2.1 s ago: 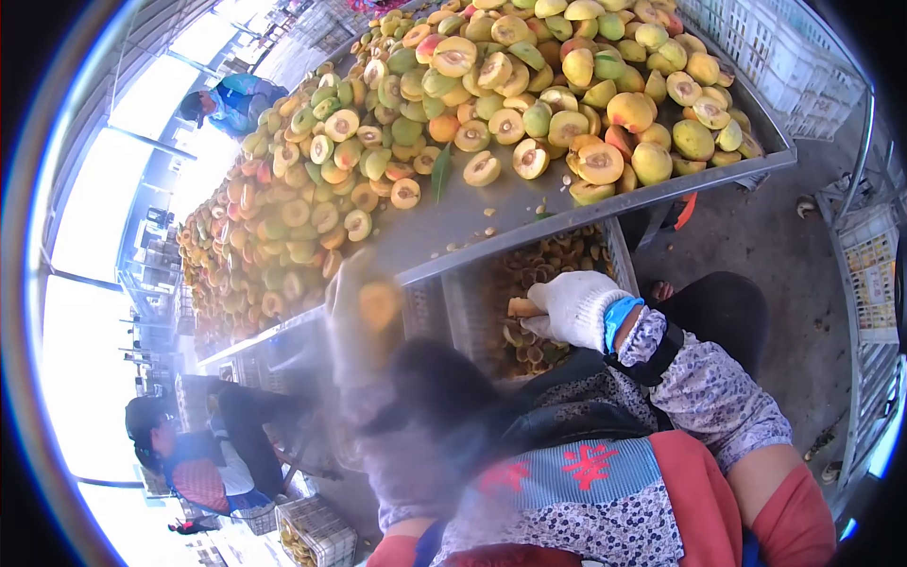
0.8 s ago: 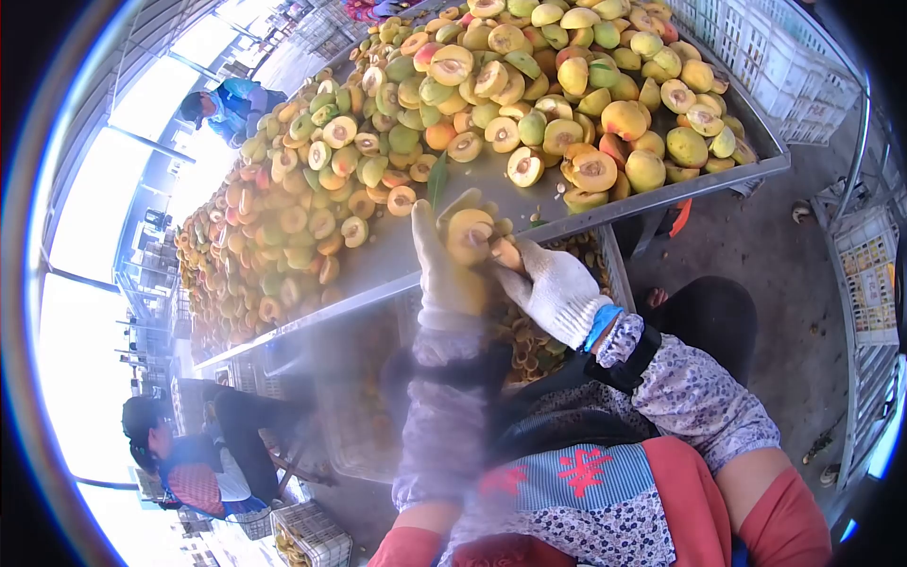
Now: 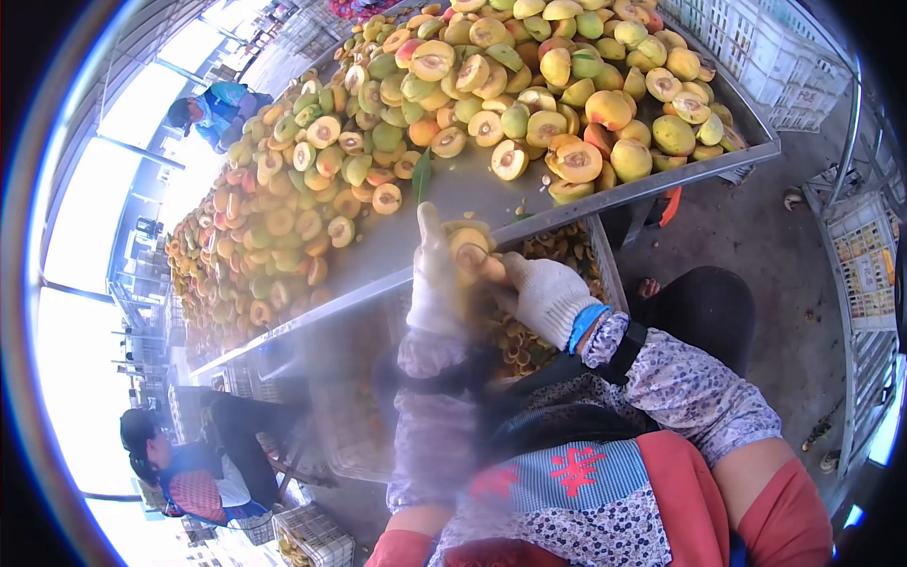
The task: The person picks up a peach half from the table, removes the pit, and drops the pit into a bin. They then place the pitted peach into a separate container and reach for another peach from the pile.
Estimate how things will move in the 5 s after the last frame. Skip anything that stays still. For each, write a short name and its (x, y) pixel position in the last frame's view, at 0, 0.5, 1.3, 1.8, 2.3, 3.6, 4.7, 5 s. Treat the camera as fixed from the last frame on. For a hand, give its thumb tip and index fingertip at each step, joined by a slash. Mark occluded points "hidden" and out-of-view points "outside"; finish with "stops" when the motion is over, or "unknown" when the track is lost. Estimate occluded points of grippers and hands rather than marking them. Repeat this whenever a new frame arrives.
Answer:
wooden-handled pitting knife: (489, 266) (478, 271) (472, 291) (475, 306) (502, 289) (484, 252) (479, 275) (466, 288)
yellow peach half: (469, 249) (459, 251) (454, 270) (429, 268) hidden hidden hidden hidden
yellow peach half: (509, 160) (509, 160) (509, 160) (509, 160) (509, 160) (456, 234) (453, 257) (451, 266)
left hand: (422, 209)/(477, 227) (452, 229)/(449, 214) (434, 223)/(470, 218) (397, 236)/(417, 214) (389, 210)/(377, 200) (423, 209)/(460, 202) (422, 216)/(456, 219) (428, 223)/(461, 241)
right hand: (493, 289)/(511, 281) (475, 293)/(483, 294) (473, 304)/(492, 343) (471, 331)/(486, 336) (507, 303)/(525, 293) (483, 270)/(498, 267) (467, 289)/(476, 300) (464, 305)/(470, 341)

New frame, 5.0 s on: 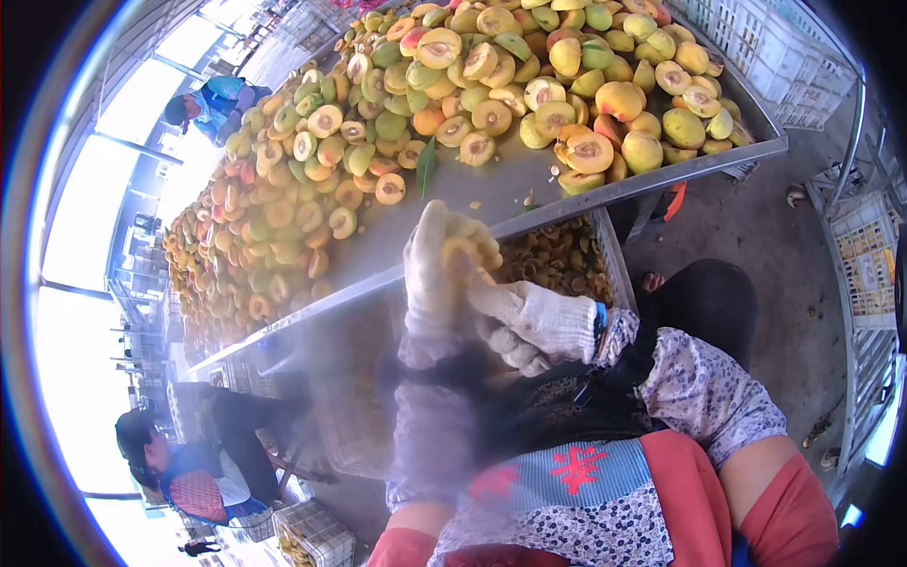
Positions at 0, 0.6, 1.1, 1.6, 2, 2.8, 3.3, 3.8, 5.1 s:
wooden-handled pitting knife: (476, 279) (473, 289) (464, 302) (502, 274) (503, 262) (499, 227) (487, 258) (486, 279) (486, 286)
yellow peach half: (461, 257) (465, 264) (448, 280) hidden hidden hidden hidden hidden hidden
small orange peach half: (390, 189) (390, 189) (390, 189) (390, 189) (395, 180) (467, 225) (460, 247) (461, 256) (468, 264)
left hand: (438, 211)/(471, 231) (460, 215)/(483, 235) (442, 231)/(471, 237) (325, 269)/(328, 272) (402, 181)/(380, 176) (418, 194)/(471, 194) (403, 208)/(465, 217) (425, 202)/(474, 241) (435, 201)/(479, 223)
right hand: (474, 297)/(480, 334) (478, 298)/(493, 347) (468, 314)/(488, 363) (506, 295)/(526, 287) (508, 277)/(530, 276) (487, 239)/(481, 248) (490, 273)/(507, 270) (474, 301)/(476, 302) (478, 304)/(484, 311)

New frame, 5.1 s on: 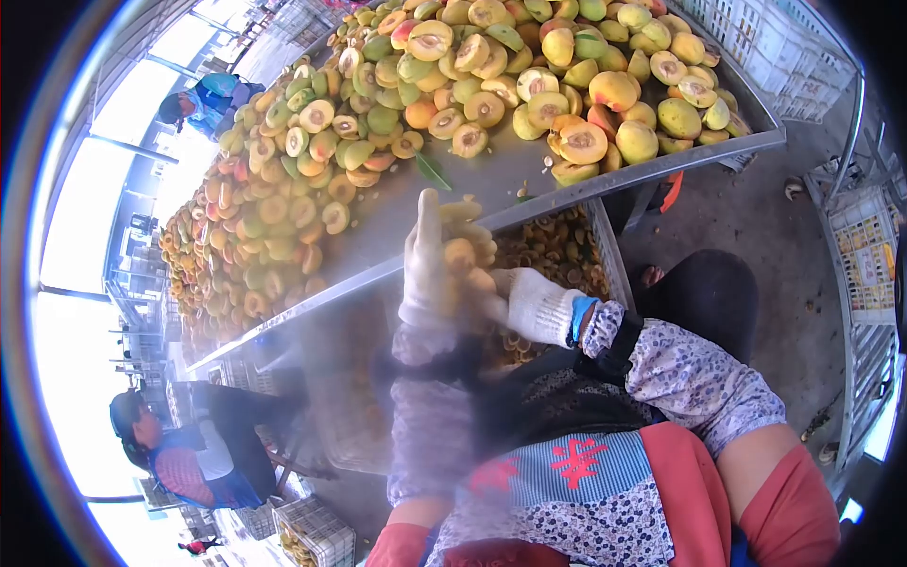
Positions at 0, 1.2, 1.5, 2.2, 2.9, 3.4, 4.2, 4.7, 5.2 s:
wooden-handled pitting knife: (479, 279) (480, 281) (486, 285) (480, 280) (513, 282) (513, 281) (486, 241) (483, 249) (481, 272)
yellow peach half: (469, 140) (469, 140) (469, 140) (469, 140) (469, 140) (471, 139) (456, 232) (457, 236) (456, 255)
left hand: (425, 194)/(471, 215) (424, 210)/(471, 218) (429, 213)/(478, 222) (419, 208)/(460, 212) (319, 302)/(304, 291) (495, 144)/(480, 125) (410, 191)/(467, 191) (423, 199)/(456, 185) (442, 204)/(473, 203)
right hand: (471, 297)/(477, 305) (470, 299)/(478, 316) (477, 305)/(491, 324) (476, 299)/(484, 324) (516, 302)/(534, 289) (522, 295)/(537, 284) (486, 259)/(502, 258) (479, 265)/(490, 268) (474, 295)/(476, 295)

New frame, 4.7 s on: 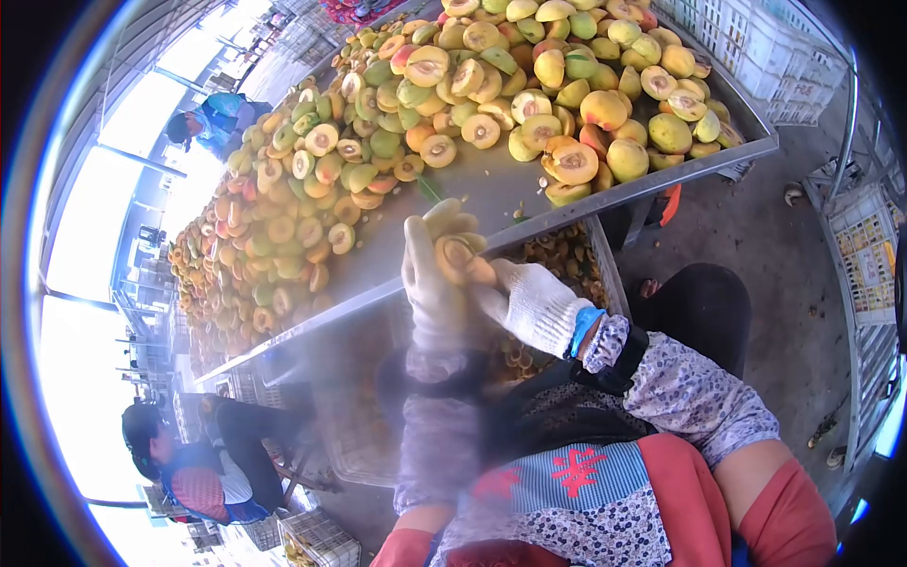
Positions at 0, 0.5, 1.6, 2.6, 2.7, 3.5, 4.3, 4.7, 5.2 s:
wooden-handled pitting knife: (479, 269) (478, 291) (479, 290) (502, 288) (499, 292) (507, 254) (484, 279) (481, 290) (484, 308)
yellow peach half: (541, 132) (541, 132) (541, 132) (541, 132) (541, 132) (468, 188) (460, 266) (457, 265) (473, 281)
left hand: (419, 224)/(452, 209) (437, 228)/(469, 226) (430, 221)/(468, 228) (335, 292)/(328, 282) (403, 227)/(394, 206) (455, 160)/(477, 169) (437, 234)/(467, 239) (411, 229)/(448, 217) (466, 231)/(487, 265)
right hand: (474, 285)/(486, 287) (471, 313)/(474, 314) (474, 316)/(482, 328) (507, 305)/(525, 295) (506, 308)/(522, 299) (511, 271)/(526, 277) (484, 298)/(499, 297) (471, 309)/(471, 315) (475, 341)/(491, 354)

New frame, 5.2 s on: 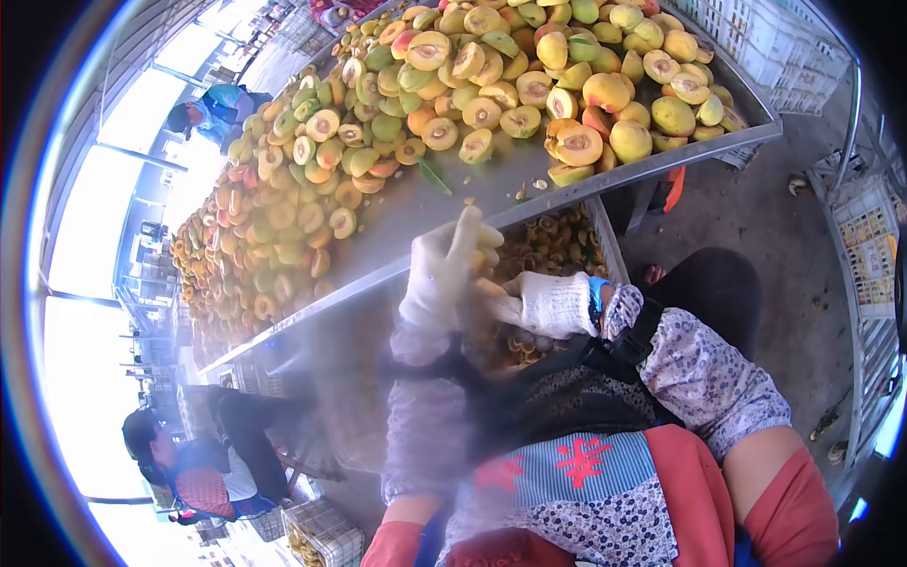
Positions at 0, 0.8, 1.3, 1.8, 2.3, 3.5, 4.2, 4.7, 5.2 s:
wooden-handled pitting knife: (486, 288) (495, 272) (521, 201) (493, 239) (486, 264) (471, 289) (502, 294) (524, 292) (508, 233)
yellow-green peach half: (476, 146) (476, 146) (470, 149) (455, 226) (459, 245) (457, 267) (357, 310) hidden hidden
large orange peach half: (578, 145) (578, 145) (578, 145) (578, 145) (578, 145) (578, 145) (578, 145) (585, 143) (433, 202)
left hand: (468, 210)/(489, 245) (404, 171)/(390, 167) (466, 131)/(464, 130) (437, 195)/(467, 193) (431, 208)/(469, 216) (438, 210)/(458, 244) (332, 281)/(348, 278) (598, 145)/(575, 111) (417, 176)/(420, 169)
right hand: (477, 321)/(493, 335) (506, 286)/(521, 281) (524, 212)/(524, 214) (496, 250)/(516, 254) (484, 282)/(490, 284) (467, 303)/(492, 343) (508, 312)/(522, 303) (529, 307)/(538, 300) (509, 253)/(511, 247)

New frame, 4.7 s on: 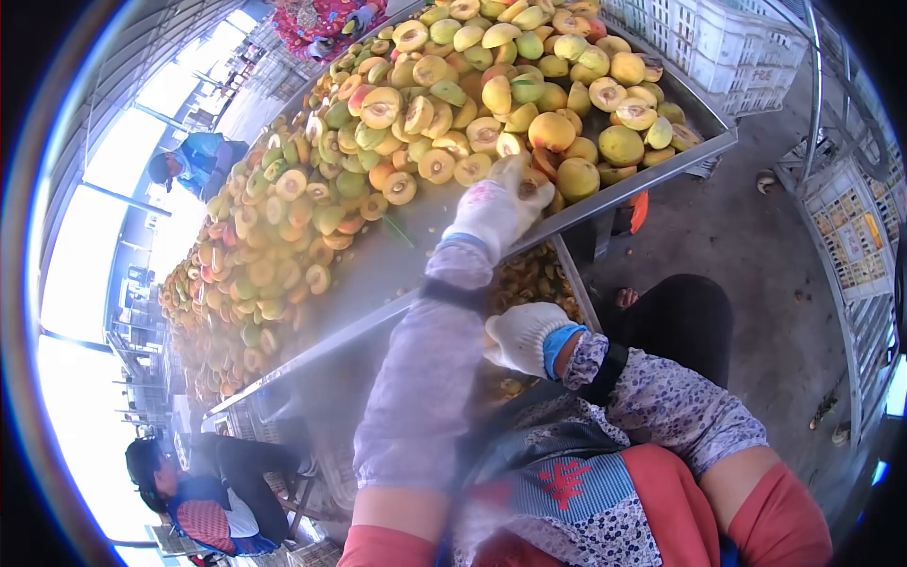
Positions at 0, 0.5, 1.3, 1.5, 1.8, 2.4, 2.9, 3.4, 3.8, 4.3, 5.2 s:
wooden-handled pitting knife: (486, 337) (458, 290) (439, 320) (444, 331) (417, 342) (460, 353) (481, 346) (470, 288) (435, 304) (440, 312) (417, 337)
large orange peach half: (531, 189) (392, 262) (412, 308) (419, 312) (405, 318) (331, 362) hidden hidden hidden hidden hidden
deep orange peach half: (510, 180) (510, 180) (510, 180) (510, 180) (510, 180) (510, 180) (512, 179) (390, 238) (389, 299) (401, 309) (400, 318)
left hand: (544, 188)/(521, 156) (374, 240)/(378, 231) (376, 275)/(414, 280) (390, 274)/(426, 292) (369, 287)/(399, 298) (307, 337)/(320, 333) (520, 188)/(495, 162) (376, 218)/(385, 214) (343, 272)/(388, 259) (364, 280)/(409, 281) (370, 279)/(395, 292)
right hand: (491, 351)/(501, 343) (459, 310)/(463, 301) (437, 338)/(454, 335) (437, 348)/(444, 344) (421, 337)/(439, 380) (460, 375)/(477, 359) (486, 357)/(499, 349) (474, 304)/(490, 295) (438, 322)/(454, 309) (445, 332)/(464, 323) (424, 338)/(441, 371)

